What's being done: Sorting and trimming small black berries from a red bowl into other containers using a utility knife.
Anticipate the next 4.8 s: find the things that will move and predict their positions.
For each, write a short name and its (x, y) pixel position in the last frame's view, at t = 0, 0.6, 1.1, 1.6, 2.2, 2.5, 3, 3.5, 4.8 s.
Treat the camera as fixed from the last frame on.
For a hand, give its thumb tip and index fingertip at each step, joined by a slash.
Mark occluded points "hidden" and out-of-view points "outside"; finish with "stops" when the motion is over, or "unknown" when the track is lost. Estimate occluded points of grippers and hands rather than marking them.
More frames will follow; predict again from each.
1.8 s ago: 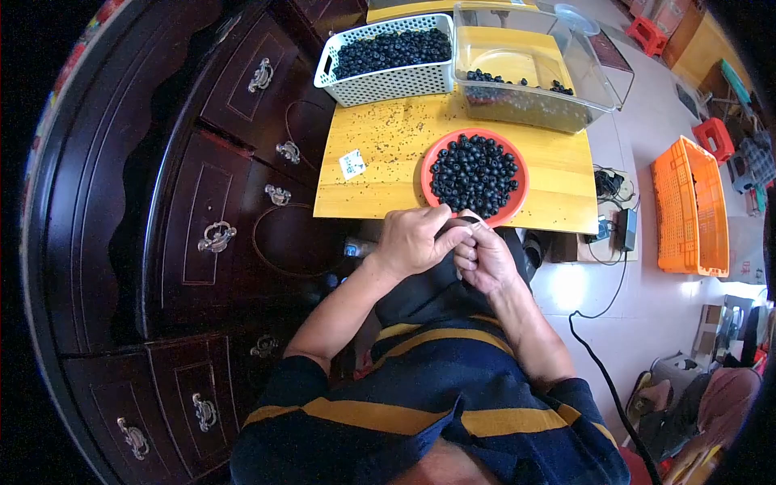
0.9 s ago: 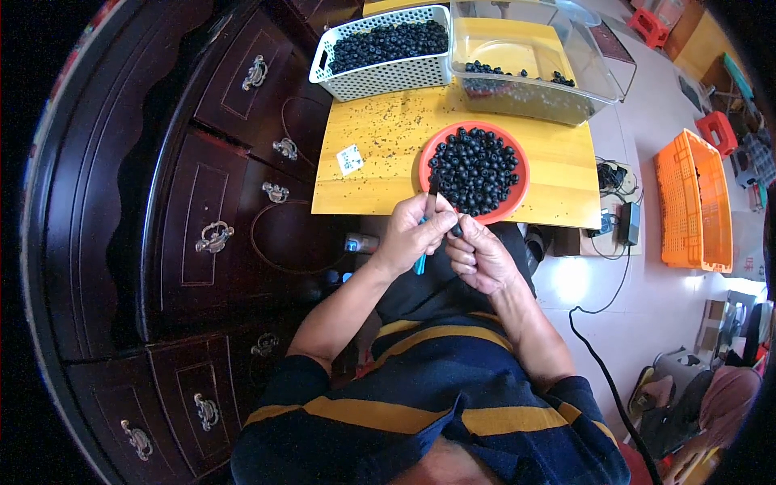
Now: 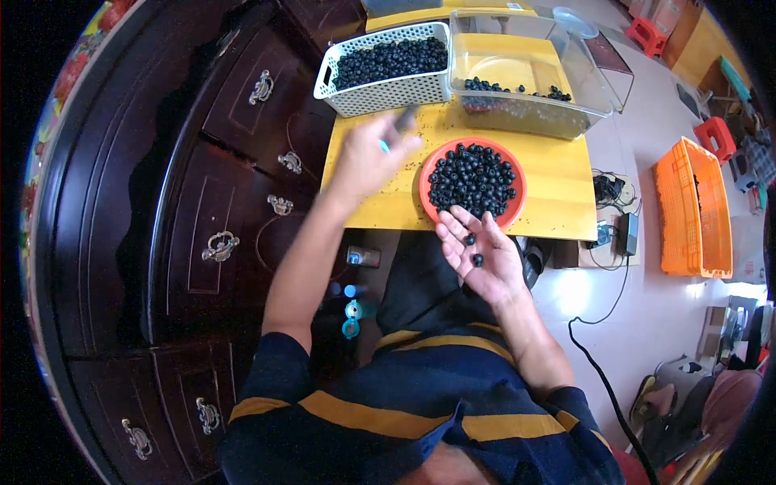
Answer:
utility knife with teal handle: (393, 135) (454, 251) (424, 245) (422, 254) (423, 265) (425, 255) (435, 252) (437, 254) (372, 133)
small black berry: (469, 240) hidden hidden (445, 247) (452, 249) (455, 247) (449, 255) hidden hidden
small black berry: (478, 259) (461, 271) hidden hidden hidden hidden hidden hidden hidden
left hand: (417, 144)/(408, 128) (458, 260)/(454, 241) (443, 254)/(441, 239) (443, 256)/(447, 233) (443, 258)/(447, 243) (447, 258)/(433, 249) (456, 266)/(438, 246) (454, 265)/(434, 249) (395, 146)/(385, 124)
right hand: (490, 213)/(454, 209) (467, 224)/(438, 225) (456, 238)/(435, 240) (455, 243)/(445, 237) (460, 241)/(448, 244) (467, 241)/(453, 245) (459, 248)/(449, 252) (459, 251)/(440, 247) (457, 237)/(440, 246)

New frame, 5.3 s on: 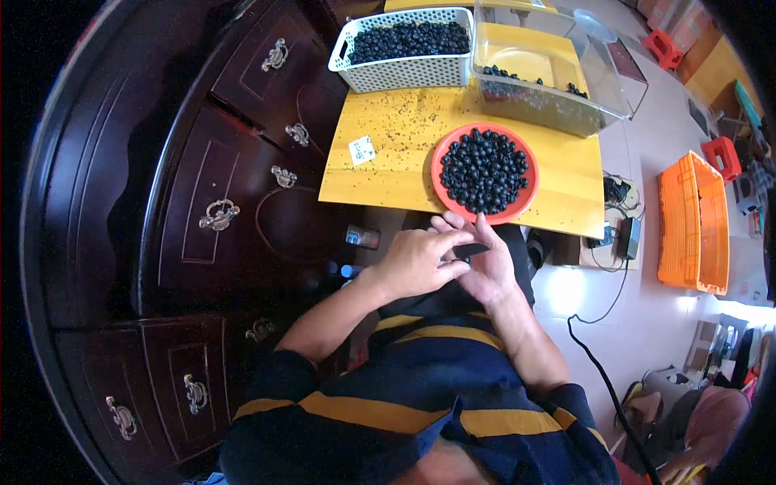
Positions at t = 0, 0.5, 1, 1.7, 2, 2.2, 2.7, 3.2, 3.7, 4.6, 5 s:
utility knife with teal handle: (461, 252) (448, 245) (444, 236) (436, 240) (435, 238) (437, 235) (450, 237) (450, 239) (448, 238) (359, 44) (422, 169)
left hand: (464, 269)/(470, 239) (464, 251)/(460, 229) (459, 245)/(455, 221) (458, 242)/(458, 224) (458, 238)/(450, 227) (465, 248)/(455, 224) (471, 253)/(448, 237) (470, 252)/(446, 240) (468, 249)/(448, 236) (384, 48)/(365, 41) (443, 175)/(426, 168)
right hand: (485, 213)/(447, 215) (485, 216)/(456, 217) (465, 229)/(454, 229) (471, 229)/(458, 237) (480, 227)/(468, 234) (482, 228)/(467, 235) (476, 238)/(457, 233) (473, 237)/(463, 241) (471, 236)/(461, 234) (488, 211)/(488, 204) (482, 185)/(504, 151)

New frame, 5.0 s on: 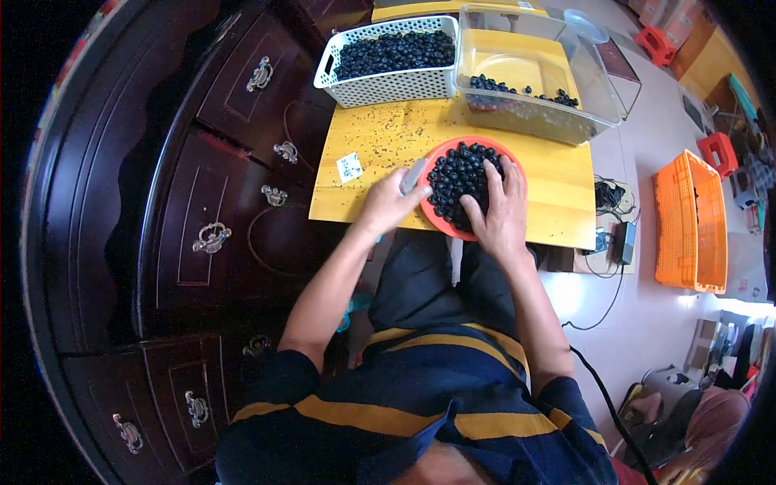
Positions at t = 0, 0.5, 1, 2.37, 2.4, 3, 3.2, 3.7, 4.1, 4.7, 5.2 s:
utility knife with teal handle: (407, 184) (412, 191) (412, 190) (415, 191) (415, 191) (402, 173) (408, 164) (455, 163) (452, 165) (432, 182) (422, 186)
handful of black berries: hidden hidden hidden hidden hidden (484, 164) (482, 168) (495, 172) (498, 175) (485, 196) (483, 203)
left hand: (429, 190)/(412, 182) (429, 198)/(425, 190) (430, 199)/(419, 198) (432, 199)/(418, 200) (432, 199)/(419, 200) (420, 181)/(409, 182) (423, 173)/(410, 172) (456, 176)/(449, 162) (459, 178)/(448, 165) (449, 191)/(442, 180) (440, 198)/(434, 187)
right hand: (467, 200)/(489, 164) (464, 181)/(488, 148) (458, 182)/(481, 154) (472, 171)/(484, 164) (472, 170)/(485, 164) (473, 160)/(484, 156) (471, 168)/(479, 158) (497, 146)/(485, 151) (502, 144)/(491, 150) (497, 170)/(473, 162) (485, 178)/(463, 166)

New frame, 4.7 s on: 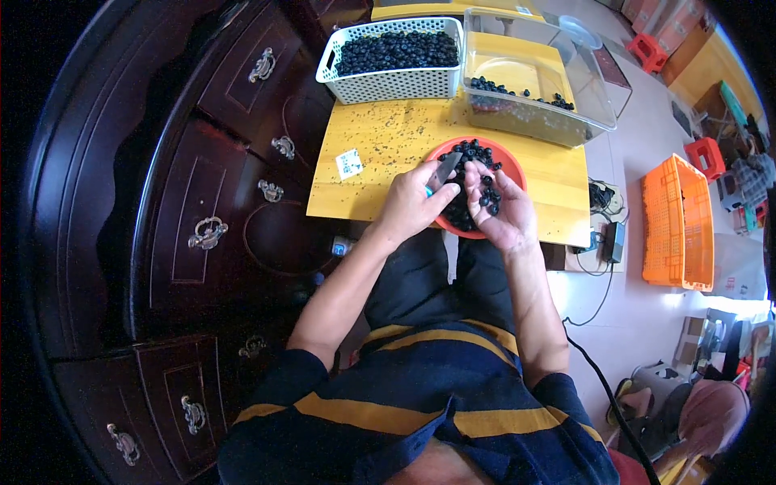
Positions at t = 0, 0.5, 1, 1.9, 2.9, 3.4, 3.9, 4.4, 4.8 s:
utility knife with teal handle: (438, 179) (429, 183) (438, 202) (462, 215) (487, 203) (479, 201) (479, 205) (483, 198) (399, 53)
handful of black berries: (489, 195) (485, 202) (471, 206) hidden hidden hidden hidden hidden (489, 221)
left hand: (454, 189)/(447, 178) (446, 195)/(440, 184) (454, 211)/(445, 193) (468, 227)/(468, 203) (509, 220)/(487, 201) (491, 219)/(463, 197) (490, 218)/(460, 201) (489, 212)/(483, 191) (428, 75)/(405, 42)
right hand: (500, 170)/(478, 162) (488, 177)/(467, 165) (485, 176)/(456, 163) (485, 203)/(478, 218) (518, 197)/(505, 204) (494, 205)/(482, 204) (491, 201)/(484, 203) (495, 195)/(482, 207) (505, 186)/(474, 186)

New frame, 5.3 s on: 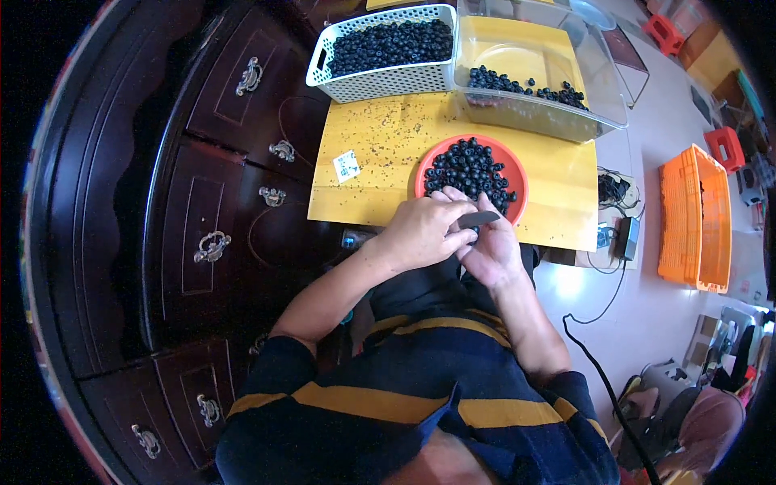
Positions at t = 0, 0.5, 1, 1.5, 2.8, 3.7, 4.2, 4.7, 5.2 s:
utility knife with teal handle: (468, 222) (464, 222) (451, 205) (455, 212) (465, 208) (474, 215) (465, 208) (458, 192) (427, 220)
small black berry: hidden hidden (471, 209) (484, 208) (478, 217) (480, 217) (480, 217) (485, 210) (494, 206)
left hand: (471, 239)/(472, 209) (463, 238)/(467, 211) (472, 216)/(465, 198) (483, 218)/(477, 203) (490, 230)/(466, 211) (487, 226)/(461, 214) (487, 228)/(456, 211) (471, 200)/(457, 205) (405, 171)/(442, 215)
right hand: (484, 193)/(449, 190) (484, 198)/(453, 195) (485, 210)/(471, 212) (496, 202)/(489, 214) (491, 206)/(476, 216) (492, 208)/(480, 212) (491, 206)/(478, 211) (496, 200)/(479, 213) (504, 198)/(488, 208)

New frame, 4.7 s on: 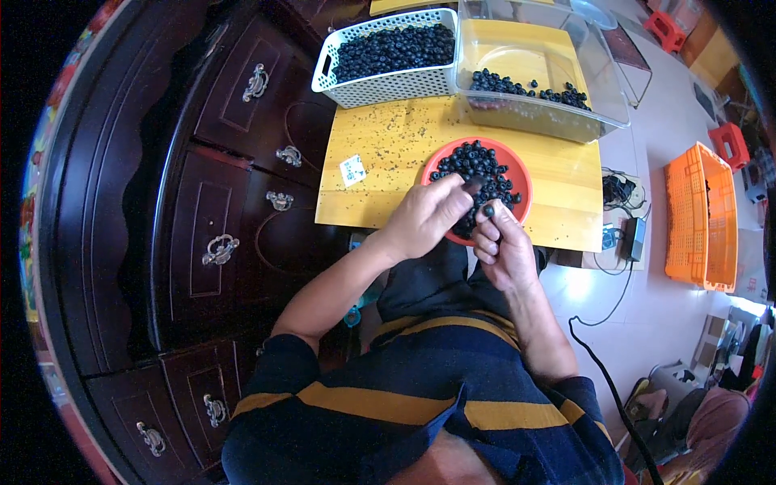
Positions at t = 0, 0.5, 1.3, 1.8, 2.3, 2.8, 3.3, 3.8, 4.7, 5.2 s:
utility knife with teal handle: (461, 194) (430, 222) (440, 209) (381, 57) (467, 201) (471, 223) (436, 231) (430, 256) (440, 258) (435, 263)
handful of black berries: hidden hidden hidden hidden (487, 230) (477, 250) hidden hidden hidden hidden
small black berry: (489, 211) (497, 207) (471, 213) hidden hidden hidden hidden hidden hidden hidden
small black berry: hidden hidden hidden hidden (487, 218) (476, 221) (463, 224) (464, 237) (457, 259) (452, 265)
left hand: (473, 201)/(460, 207) (408, 174)/(445, 217) (468, 221)/(463, 199) (403, 67)/(382, 48) (470, 206)/(475, 202) (477, 236)/(474, 219) (459, 234)/(462, 213) (459, 249)/(456, 236) (459, 274)/(440, 256) (453, 279)/(433, 262)
right hand: (499, 202)/(483, 214) (507, 199)/(491, 209) (481, 202)/(469, 218) (492, 201)/(472, 207) (512, 194)/(475, 188) (501, 203)/(461, 197) (476, 223)/(461, 225) (479, 232)/(464, 235) (468, 249)/(464, 262) (465, 255)/(458, 265)

